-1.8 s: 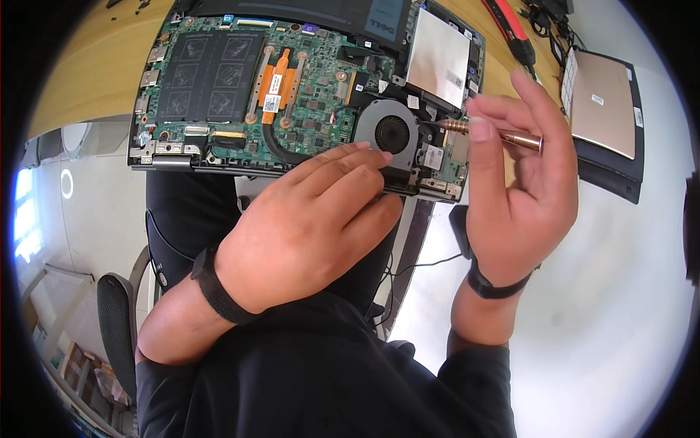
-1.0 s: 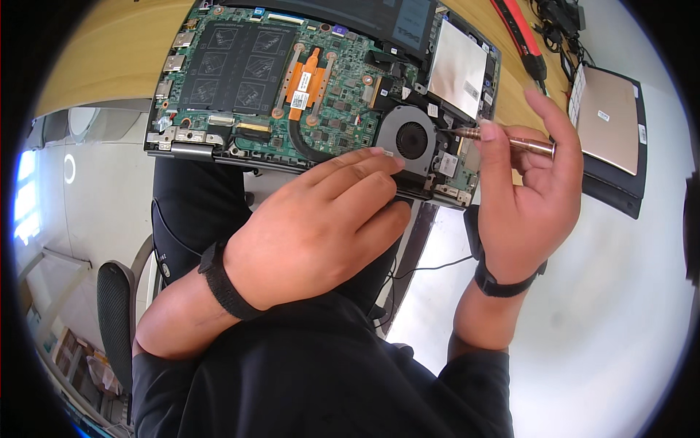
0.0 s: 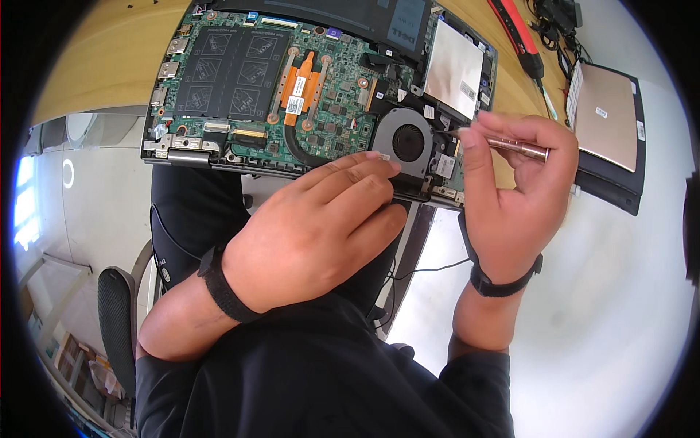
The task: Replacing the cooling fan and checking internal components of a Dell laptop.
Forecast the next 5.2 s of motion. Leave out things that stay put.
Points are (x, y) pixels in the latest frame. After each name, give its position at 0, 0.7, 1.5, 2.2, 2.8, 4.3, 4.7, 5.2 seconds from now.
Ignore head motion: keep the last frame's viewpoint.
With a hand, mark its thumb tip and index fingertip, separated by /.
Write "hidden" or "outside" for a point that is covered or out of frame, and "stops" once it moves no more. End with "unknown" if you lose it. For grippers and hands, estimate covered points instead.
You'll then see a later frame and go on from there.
copper-colored precision screwdriver: (499, 142) (500, 140) (462, 206) (466, 197) (449, 178) (455, 178) (451, 174) (447, 176)
left hand: (372, 232)/(384, 210) (356, 196)/(377, 185) (360, 191)/(354, 167) (355, 202)/(354, 174) (343, 240)/(377, 206) (363, 249)/(389, 214) (365, 244)/(383, 216) (363, 244)/(383, 214)
right hand: (473, 129)/(507, 125) (470, 134)/(514, 125) (431, 207)/(502, 168) (447, 196)/(496, 165) (431, 175)/(450, 142) (437, 161)/(507, 85) (444, 152)/(540, 86) (433, 168)/(535, 103)

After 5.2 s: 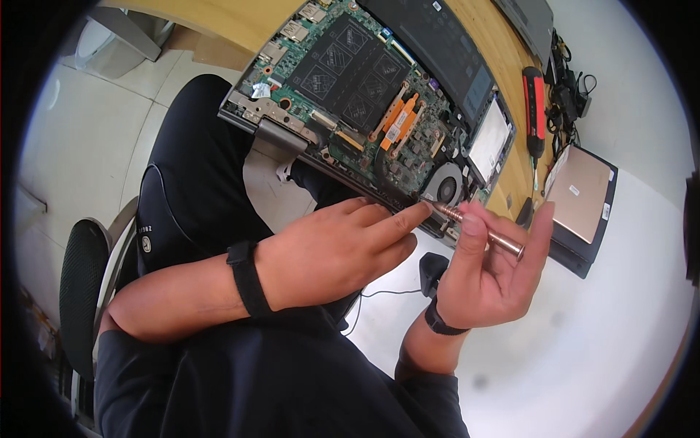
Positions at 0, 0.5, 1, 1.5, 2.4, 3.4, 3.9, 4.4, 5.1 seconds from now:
copper-colored precision screwdriver: (475, 224) (473, 226) (472, 224) (512, 231) (533, 189) stops
left hand: (381, 260)/(403, 238) (381, 260)/(407, 240) (374, 260)/(404, 236) (355, 254)/(385, 230) (395, 253)/(431, 208) (346, 276)/(349, 271) (395, 246)/(416, 196) (413, 264)/(425, 241) (419, 261)/(430, 240)
right hand: (470, 217)/(550, 196) (461, 213)/(533, 194) (434, 207)/(504, 186) (529, 221)/(551, 204) (493, 191)/(485, 191) (507, 182)/(497, 185) stops

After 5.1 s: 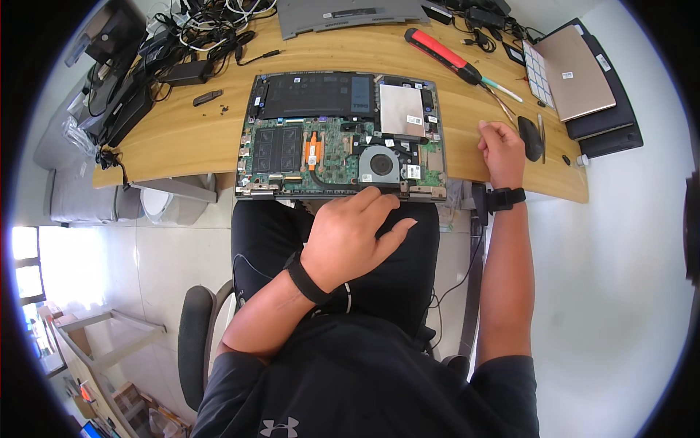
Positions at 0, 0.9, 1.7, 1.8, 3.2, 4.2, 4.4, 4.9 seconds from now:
left hand: (403, 225)/(394, 204) (399, 238)/(390, 240) (242, 198)/(216, 171) (244, 194)/(217, 165) (282, 195)/(242, 154) (281, 193)/(242, 154) unknown

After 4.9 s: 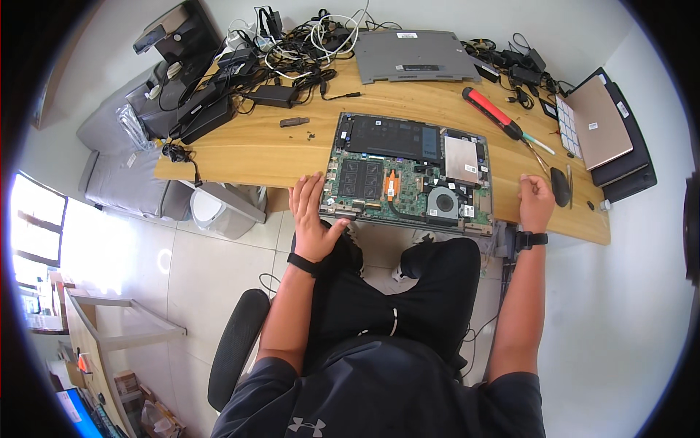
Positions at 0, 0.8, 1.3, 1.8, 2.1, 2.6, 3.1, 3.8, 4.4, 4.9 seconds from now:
right hand: (524, 174)/(523, 183) (524, 175)/(522, 182) (521, 175)/(520, 182) (514, 237)/(514, 242) (446, 299)/(468, 279) (481, 255)/(493, 251) (418, 270)/(422, 271) (330, 339)/(336, 335) (339, 329)/(342, 328) (216, 360)/(219, 355)

